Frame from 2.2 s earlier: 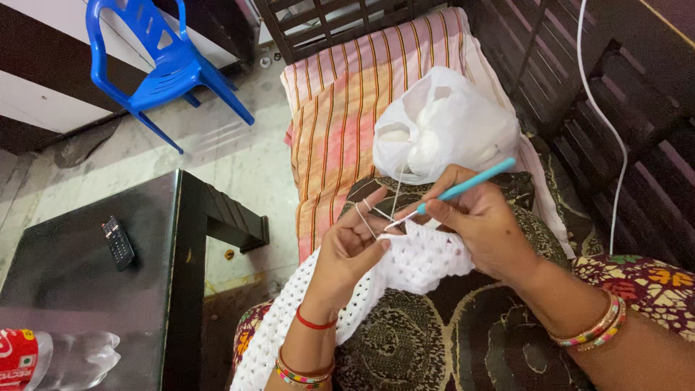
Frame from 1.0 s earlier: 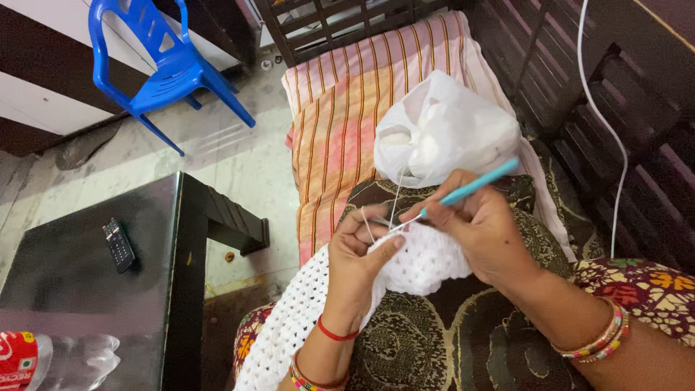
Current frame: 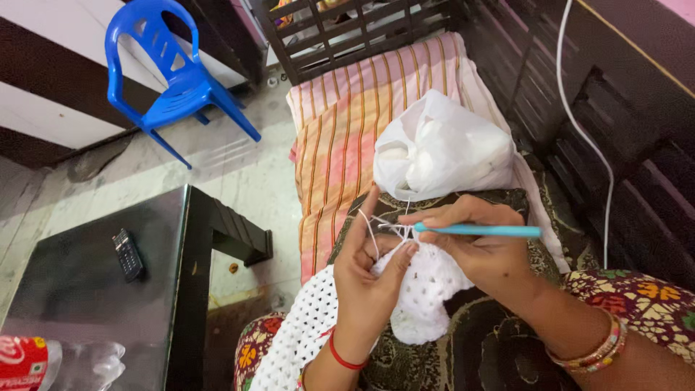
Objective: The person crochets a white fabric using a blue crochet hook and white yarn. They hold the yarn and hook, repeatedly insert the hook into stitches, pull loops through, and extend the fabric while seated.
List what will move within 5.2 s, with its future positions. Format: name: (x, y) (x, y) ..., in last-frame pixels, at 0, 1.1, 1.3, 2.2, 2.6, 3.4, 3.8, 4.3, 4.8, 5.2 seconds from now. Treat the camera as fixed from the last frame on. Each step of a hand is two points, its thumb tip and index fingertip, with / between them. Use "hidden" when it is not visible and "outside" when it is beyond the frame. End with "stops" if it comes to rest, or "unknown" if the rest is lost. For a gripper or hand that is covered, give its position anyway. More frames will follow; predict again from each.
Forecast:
blue crochet hook: (465, 229) (474, 216) (468, 204) (477, 287) (475, 258) (469, 207) (476, 224) (458, 259) (470, 260) (474, 239)
white crocheted fabric: (413, 285) (399, 286) (399, 287) (400, 300) (397, 289) (402, 288) (398, 288) (400, 302) (395, 294) (396, 290)
white yarn strand: (371, 219) (366, 223) (368, 229) (355, 237) (349, 232) (365, 231) (366, 225) (375, 235) (358, 228) (354, 231)
left hand: (415, 250)/(372, 194) (395, 249)/(364, 202) (396, 250)/(362, 202) (387, 274)/(339, 202) (392, 254)/(318, 200) (402, 254)/(379, 210) (388, 251)/(366, 205) (407, 266)/(392, 214) (389, 257)/(348, 198) (394, 251)/(330, 200)
right hand: (423, 236)/(428, 226) (435, 220)/(435, 222) (443, 206)/(443, 211) (425, 284)/(420, 280) (427, 258)/(427, 252) (435, 216)/(437, 221) (435, 231)/(437, 227) (419, 259)/(414, 248) (418, 269)/(419, 253) (428, 239)/(429, 238)

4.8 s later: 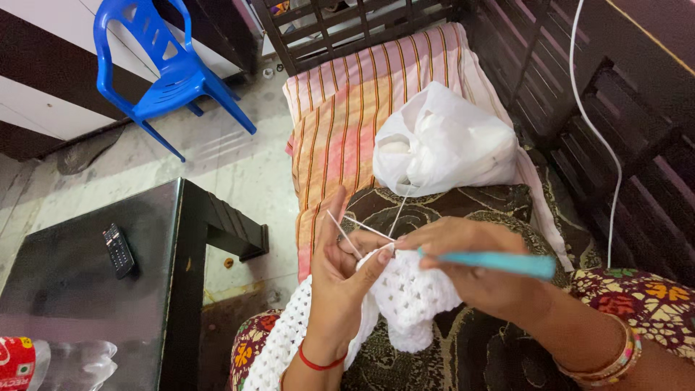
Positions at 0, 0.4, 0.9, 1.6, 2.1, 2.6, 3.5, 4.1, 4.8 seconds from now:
blue crochet hook: (478, 260) (481, 237) (455, 278) (475, 235) (452, 282) (470, 210) (469, 299) (479, 284) (479, 271)
white yarn strand: (358, 225) (354, 228) (372, 233) (368, 225) (372, 229) (367, 226) (346, 221) (337, 233) (365, 234)
left hand: (391, 255)/(348, 193) (396, 249)/(328, 194) (399, 251)/(387, 207) (395, 251)/(375, 204) (408, 262)/(390, 207) (390, 262)/(366, 201) (267, 237)/(266, 194) (280, 240)/(281, 242) (362, 231)/(345, 198)
right hand: (423, 268)/(424, 252) (432, 236)/(433, 235) (420, 260)/(412, 252) (431, 233)/(431, 234) (413, 261)/(408, 255) (434, 234)/(439, 229) (428, 272)/(422, 252) (439, 261)/(430, 246) (437, 251)/(434, 248)

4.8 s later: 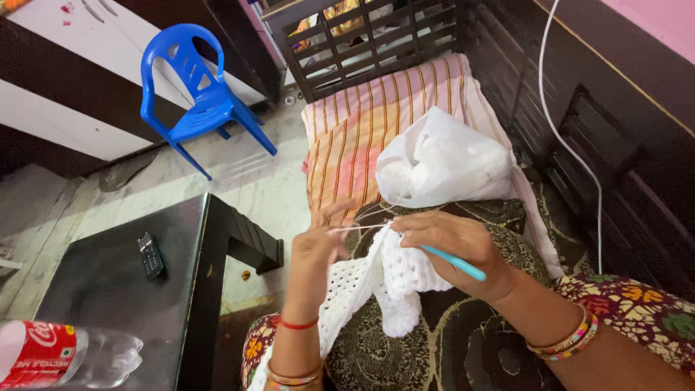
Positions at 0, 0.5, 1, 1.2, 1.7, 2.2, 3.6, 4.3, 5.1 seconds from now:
blue crochet hook: (445, 256) (442, 298) (439, 210) (432, 238) (454, 200) (437, 238) (435, 293) (457, 208) (451, 198)
left hand: (353, 225)/(340, 198) (382, 241)/(353, 201) (395, 242)/(373, 229) (398, 248)/(356, 201) (383, 238)/(376, 214) (388, 244)/(360, 201) (381, 239)/(345, 197) (382, 241)/(354, 200) (387, 238)/(364, 200)
right hand: (413, 241)/(408, 236) (395, 263)/(395, 250) (411, 219)/(417, 214) (403, 241)/(401, 230) (432, 203)/(432, 209) (400, 242)/(399, 232) (391, 263)/(391, 252) (424, 214)/(421, 215) (428, 202)/(429, 206)

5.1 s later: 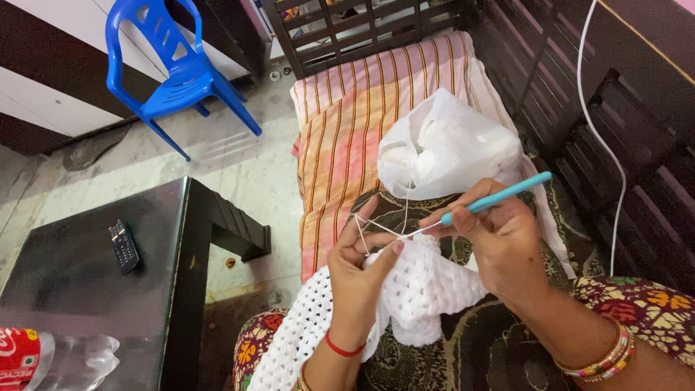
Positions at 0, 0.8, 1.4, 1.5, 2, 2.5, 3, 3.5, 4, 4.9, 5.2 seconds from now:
blue crochet hook: (483, 202) (467, 283) (468, 240) (456, 278) (467, 245) (482, 220) (469, 238) (471, 209) (470, 204) (472, 202) (458, 271)
white yarn strand: (374, 224) (375, 222) (378, 239) (380, 235) (363, 224) (362, 227) (367, 225) (373, 220) (371, 220) (371, 225) (377, 230)
left hand: (403, 244)/(374, 198) (396, 251)/(376, 200) (411, 257)/(397, 241) (411, 257)/(400, 232) (406, 253)/(349, 196) (408, 254)/(347, 196) (391, 247)/(354, 199) (350, 248)/(352, 233) (401, 257)/(355, 185) (406, 255)/(368, 203) (408, 258)/(385, 224)
right hand: (455, 206)/(456, 211) (417, 276)/(412, 260) (422, 244)/(428, 240) (418, 264)/(419, 254) (423, 249)/(432, 243) (440, 229)/(446, 225) (429, 241)/(436, 242) (450, 217)/(447, 220) (451, 215)/(446, 218) (440, 216)/(443, 218) (423, 271)/(425, 256)

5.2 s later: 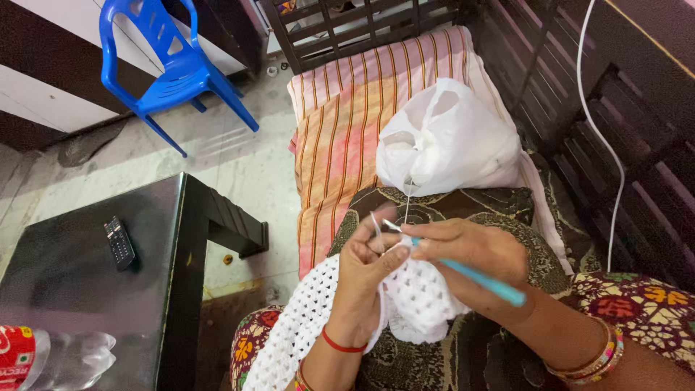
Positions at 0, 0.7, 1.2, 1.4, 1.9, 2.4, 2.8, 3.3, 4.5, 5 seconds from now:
blue crochet hook: (458, 266) (478, 226) (454, 265) (464, 203) (475, 217) (479, 327) (478, 207) (471, 246) (465, 224) (483, 290)
white yarn strand: (377, 226) (375, 220) (383, 223) (377, 218) (374, 225) (380, 227) (371, 223) (372, 222) (378, 224) (360, 226)
left hand: (408, 254)/(385, 220) (401, 243)/(374, 199) (416, 258)/(395, 200) (393, 256)/(375, 195) (392, 259)/(370, 196) (400, 254)/(386, 203) (403, 248)/(371, 196) (398, 252)/(368, 198) (403, 255)/(387, 202) (391, 259)/(344, 190)
right hand: (423, 266)/(425, 252) (440, 228)/(441, 224) (419, 247)/(417, 242) (443, 209)/(441, 214) (436, 240)/(441, 235) (415, 285)/(412, 269) (440, 221)/(442, 217) (435, 247)/(431, 239) (427, 231)/(434, 227) (422, 278)/(423, 270)

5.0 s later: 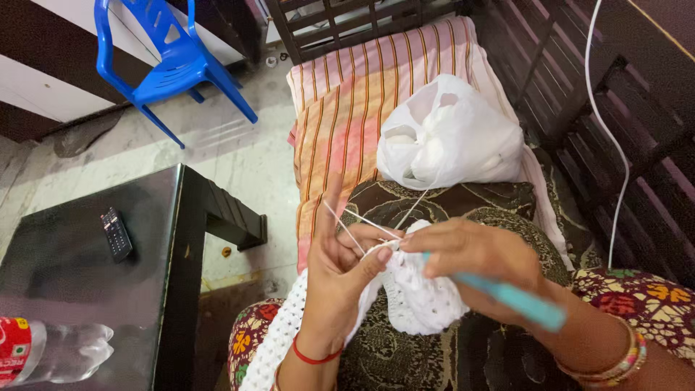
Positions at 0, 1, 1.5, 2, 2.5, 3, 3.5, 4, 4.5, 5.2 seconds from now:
blue crochet hook: (489, 287) (481, 193) (502, 204) (474, 236) (503, 218) (490, 240) (495, 223) (488, 241) (490, 228) (452, 284)
white yarn strand: (361, 219) (362, 216) (369, 214) (375, 218) (358, 234) (360, 237) (362, 236) (362, 237) (363, 237) (372, 222)
left hand: (392, 254)/(344, 182) (407, 242)/(340, 184) (399, 241)/(358, 188) (409, 244)/(371, 190) (399, 238)/(390, 213) (398, 238)/(398, 226) (398, 236)/(398, 224) (399, 237)/(399, 226) (397, 235)/(400, 222) (407, 243)/(376, 193)
right hand: (425, 274)/(427, 265) (442, 207)/(447, 211) (459, 212)/(459, 211) (430, 237)/(427, 236) (454, 225)/(462, 220) (438, 241)/(445, 232) (446, 229)/(453, 223) (436, 242)/(443, 234) (441, 232)/(447, 228) (418, 251)/(410, 240)

